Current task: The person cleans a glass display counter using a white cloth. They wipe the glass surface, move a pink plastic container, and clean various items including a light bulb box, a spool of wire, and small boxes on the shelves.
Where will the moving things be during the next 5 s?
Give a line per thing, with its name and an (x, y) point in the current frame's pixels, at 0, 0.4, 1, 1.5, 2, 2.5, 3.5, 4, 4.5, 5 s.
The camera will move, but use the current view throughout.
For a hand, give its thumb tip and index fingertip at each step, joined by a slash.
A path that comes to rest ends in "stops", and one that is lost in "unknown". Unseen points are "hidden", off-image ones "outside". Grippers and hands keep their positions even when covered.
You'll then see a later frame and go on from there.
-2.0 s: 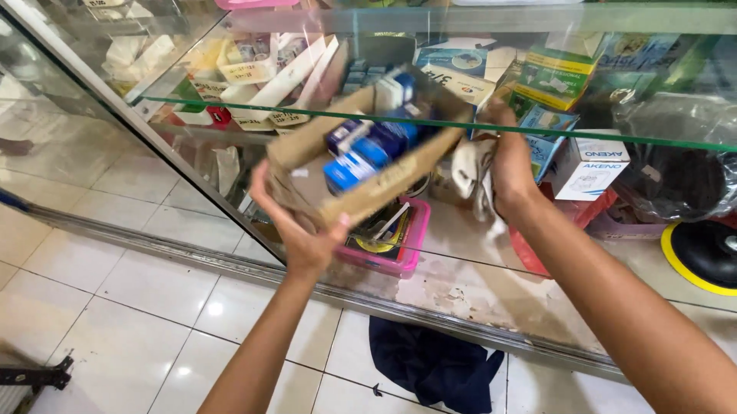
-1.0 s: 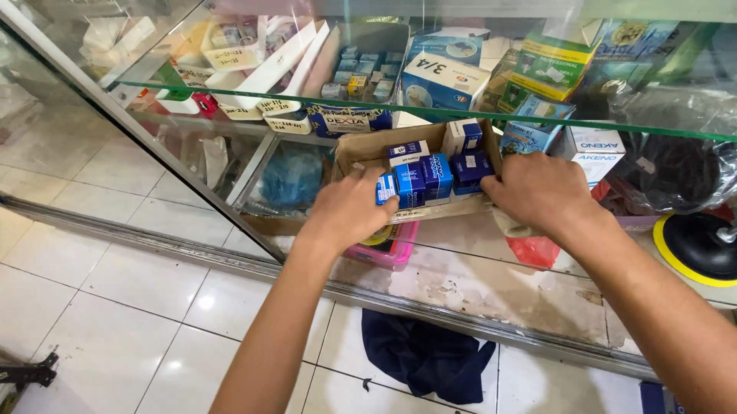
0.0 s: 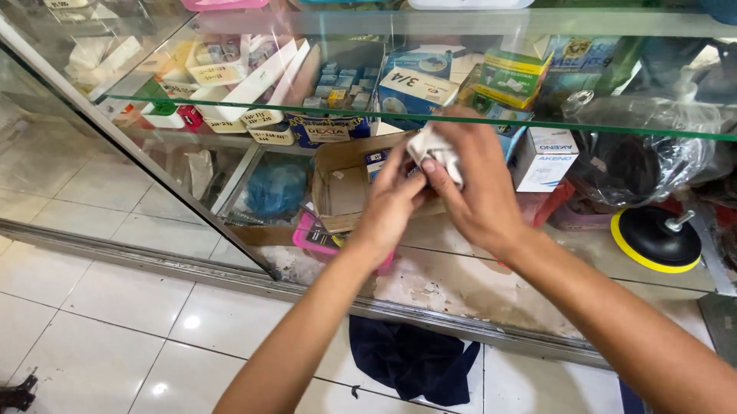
white cloth: (435, 153) (475, 161) (469, 134) (397, 155) (438, 148) (430, 154) (441, 149) (420, 162) (436, 167) (445, 168)
small blue box: (410, 164) (444, 163) (422, 174) (384, 176) (350, 185) hidden hidden hidden hidden hidden
small blue box: (385, 189) (385, 189) (385, 189) (385, 189) (385, 189) (378, 164) (425, 177) (418, 143) (407, 164) (413, 182)
left hand: (422, 166)/(418, 133) (453, 187)/(428, 141) (438, 197)/(416, 151) (413, 187)/(397, 151) (363, 199)/(351, 159) (386, 192)/(378, 150) (417, 197)/(409, 157) (404, 147)/(417, 142) (405, 162)/(417, 140) (417, 185)/(423, 153)
right hand: (435, 155)/(445, 115) (461, 133)/(458, 123) (475, 155)/(476, 110) (418, 176)/(400, 157) (452, 152)/(440, 137) (443, 161)/(432, 142) (446, 149)/(434, 132) (432, 180)/(427, 159) (443, 170)/(436, 148) (451, 158)/(446, 141)

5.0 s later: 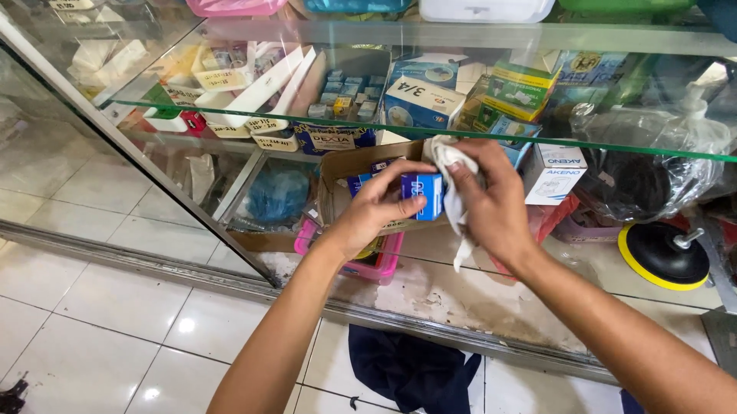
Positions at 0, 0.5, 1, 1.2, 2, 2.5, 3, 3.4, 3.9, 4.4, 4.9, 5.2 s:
white cloth: (451, 178) (461, 174) (444, 178) (439, 182) (436, 181) (438, 177) (438, 175) (427, 184) (418, 186) (462, 176) (477, 186) (466, 175)
small blue box: (421, 194) (428, 182) (419, 191) (406, 167) (410, 179) (421, 181) (416, 191) (407, 177) (372, 160) hidden hidden hidden
small blue box: (417, 190) (417, 190) (417, 190) (417, 190) (417, 190) (417, 190) (417, 190) (417, 190) (417, 190) (417, 190) (417, 176) (429, 168)
left hand: (424, 196)/(430, 163) (438, 208)/(420, 149) (433, 214)/(423, 158) (426, 195)/(407, 145) (415, 209)/(416, 150) (435, 209)/(430, 152) (414, 213)/(422, 153) (393, 175)/(413, 151) (351, 133)/(381, 127) (407, 201)/(396, 169) (426, 194)/(414, 160) (420, 156)/(438, 140)
right hand: (457, 169)/(453, 151) (458, 181)/(459, 158) (442, 174)/(434, 159) (444, 179)/(438, 161) (451, 184)/(446, 162) (441, 191)/(431, 172) (438, 181)/(430, 161) (432, 200)/(427, 180) (434, 197)/(424, 182) (461, 169)/(455, 152) (474, 175)/(469, 159) (468, 166)/(467, 144)

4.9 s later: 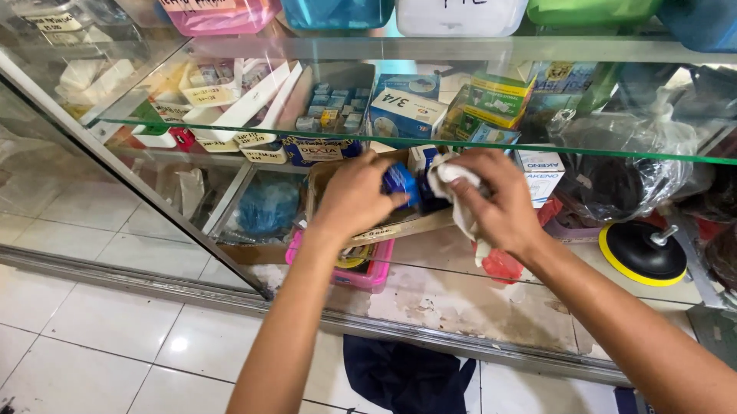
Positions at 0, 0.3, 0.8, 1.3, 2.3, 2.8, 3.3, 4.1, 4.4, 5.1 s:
white cloth: (457, 190) (444, 179) (442, 181) (428, 190) (415, 217) (449, 180) (403, 184) (404, 188) (428, 178) (400, 165)
small blue box: (400, 183) (409, 174) (411, 179) (396, 166) (386, 168) (398, 178) (404, 169) (398, 168) (402, 189) (377, 169)
left hand: (409, 200)/(397, 167) (399, 162)/(418, 147) (412, 171)/(416, 148) (394, 159)/(400, 142) (381, 158)/(386, 144) (412, 205)/(399, 156) (414, 208)/(410, 154) (403, 200)/(391, 149) (405, 212)/(402, 162) (393, 197)/(381, 142)
right hand: (453, 179)/(449, 164) (445, 171)/(444, 149) (440, 177)/(433, 155) (432, 184)/(426, 164) (414, 212)/(401, 196) (450, 174)/(444, 156) (418, 201)/(405, 185) (424, 204)/(411, 183) (431, 174)/(420, 151) (403, 164)/(391, 141)

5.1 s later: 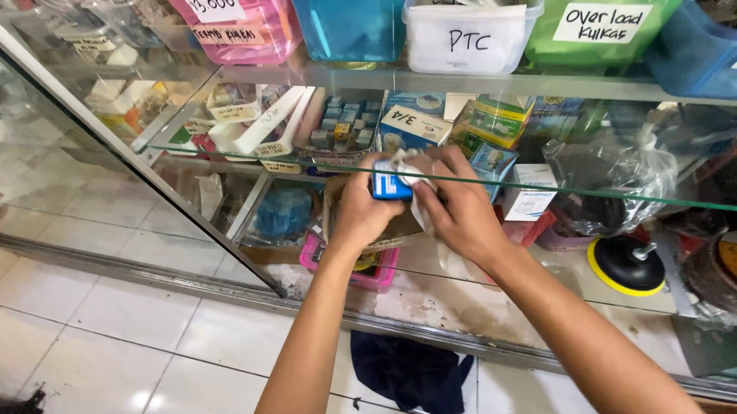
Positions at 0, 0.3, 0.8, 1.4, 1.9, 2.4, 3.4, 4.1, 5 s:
white cloth: (412, 184) (415, 191) (429, 192) (421, 218) (425, 188) (455, 183) (424, 202) (410, 199) (419, 186)
small blue box: (390, 183) (382, 186) (394, 182) (370, 186) (389, 195) (355, 190) (370, 175) (390, 204) (379, 179)
left hand: (404, 209)/(394, 159) (404, 213)/(380, 165) (392, 211)/(375, 163) (391, 209)/(372, 162) (397, 219)/(385, 176) (363, 212)/(353, 179) (379, 196)/(363, 146) (407, 227)/(387, 185) (365, 172)/(369, 163)
right hand: (415, 183)/(405, 162) (408, 179)/(398, 157) (422, 177)/(413, 160) (405, 194)/(392, 177) (410, 170)/(395, 153) (438, 157)/(432, 142) (409, 181)/(404, 157) (401, 178)/(393, 164) (407, 163)/(403, 149)

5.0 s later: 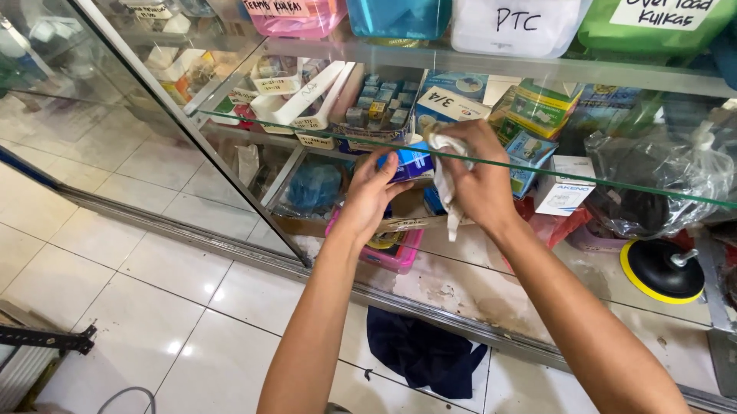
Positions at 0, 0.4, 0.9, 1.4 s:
white cloth: (447, 173) (452, 177) (408, 166) (465, 177)
small blue box: (408, 163) (409, 169) (390, 163) (369, 177)
left hand: (395, 155)/(399, 146) (396, 157)/(401, 154) (380, 153)/(399, 150) (384, 181)/(378, 162)
right hand: (437, 149)/(435, 135) (445, 147)/(445, 132) (414, 172)/(405, 158) (452, 149)/(449, 136)

